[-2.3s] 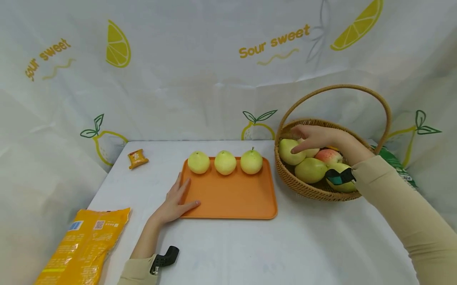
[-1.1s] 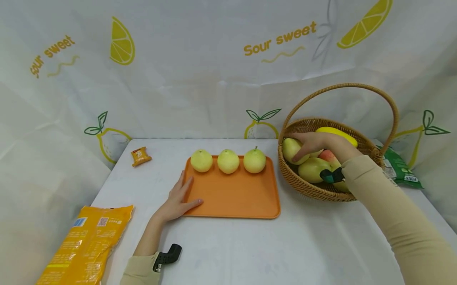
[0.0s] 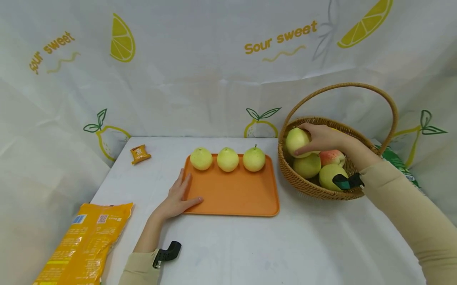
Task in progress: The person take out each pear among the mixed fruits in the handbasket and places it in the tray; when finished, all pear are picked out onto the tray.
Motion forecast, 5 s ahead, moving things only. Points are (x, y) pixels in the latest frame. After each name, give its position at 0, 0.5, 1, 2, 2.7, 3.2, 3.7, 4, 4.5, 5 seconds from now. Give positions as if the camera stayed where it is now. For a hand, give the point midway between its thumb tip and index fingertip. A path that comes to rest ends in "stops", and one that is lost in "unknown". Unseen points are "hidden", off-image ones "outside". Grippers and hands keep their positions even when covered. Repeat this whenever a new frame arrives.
pale yellow-green pear: (298, 142) (305, 144) (303, 149) (285, 153) (256, 170) (244, 179) (231, 186) (223, 189) (211, 190) (201, 190)
right hand: (301, 141) (309, 142) (308, 147) (290, 150) (260, 168) (247, 178) (233, 186) (225, 188) (212, 190) (202, 190)

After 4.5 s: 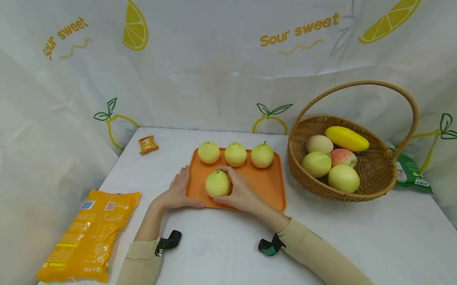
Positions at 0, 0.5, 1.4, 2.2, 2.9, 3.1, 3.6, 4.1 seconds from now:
pale yellow-green pear: (218, 184) (208, 184) (204, 185) stops
right hand: (220, 185) (210, 184) (205, 184) (211, 185) (225, 186) (233, 186) (248, 187) (267, 182)

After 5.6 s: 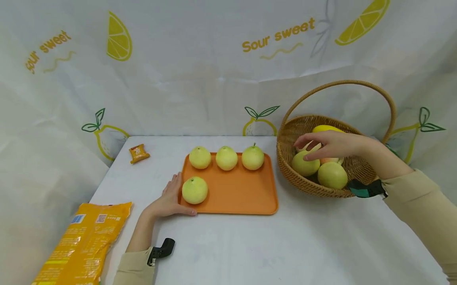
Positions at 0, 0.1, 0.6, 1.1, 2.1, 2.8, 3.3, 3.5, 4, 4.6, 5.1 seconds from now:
pale yellow-green pear: (306, 163) (306, 163) (306, 163) (305, 163) (301, 163) (301, 160) (305, 156) (305, 155) (305, 154) (302, 153) (293, 154)
right hand: (305, 153) (306, 153) (310, 156) (307, 159) (304, 163) (302, 160) (305, 153) (307, 151) (308, 149) (308, 146) (299, 147)

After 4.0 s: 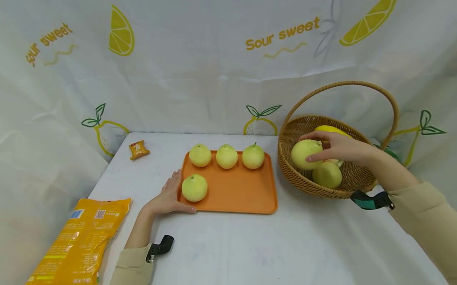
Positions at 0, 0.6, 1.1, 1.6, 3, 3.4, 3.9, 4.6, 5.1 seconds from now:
pale yellow-green pear: (307, 154) (304, 153) (295, 154) (274, 163) (245, 186) (238, 189) (232, 189) (227, 189) (225, 190)
right hand: (309, 149) (310, 147) (300, 147) (279, 156) (248, 181) (242, 183) (235, 184) (230, 183) (232, 188)

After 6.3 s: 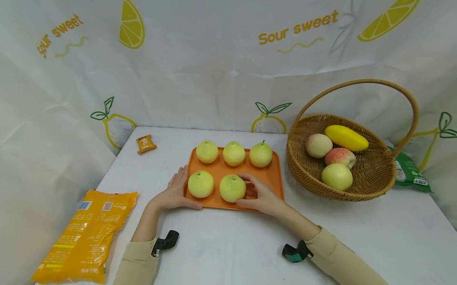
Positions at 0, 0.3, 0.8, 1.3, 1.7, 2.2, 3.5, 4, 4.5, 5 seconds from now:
right hand: (241, 189) (250, 187) (266, 190) (285, 186) (303, 177) (326, 164) (337, 171) (341, 179) (338, 181) (331, 177)

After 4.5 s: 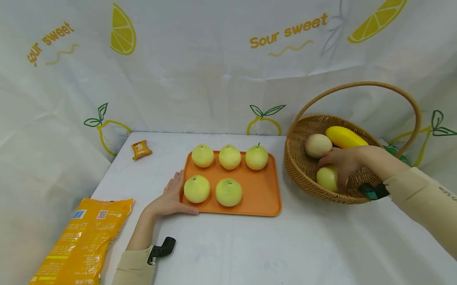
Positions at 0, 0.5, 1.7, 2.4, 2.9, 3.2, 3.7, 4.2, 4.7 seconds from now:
pale yellow-green pear: (329, 178) (324, 176) (320, 167) (315, 162) (315, 162) (314, 158) (305, 156) (291, 166) (279, 178)
right hand: (334, 182) (327, 178) (323, 166) (322, 158) (323, 158) (322, 153) (314, 151) (299, 164) (285, 175)

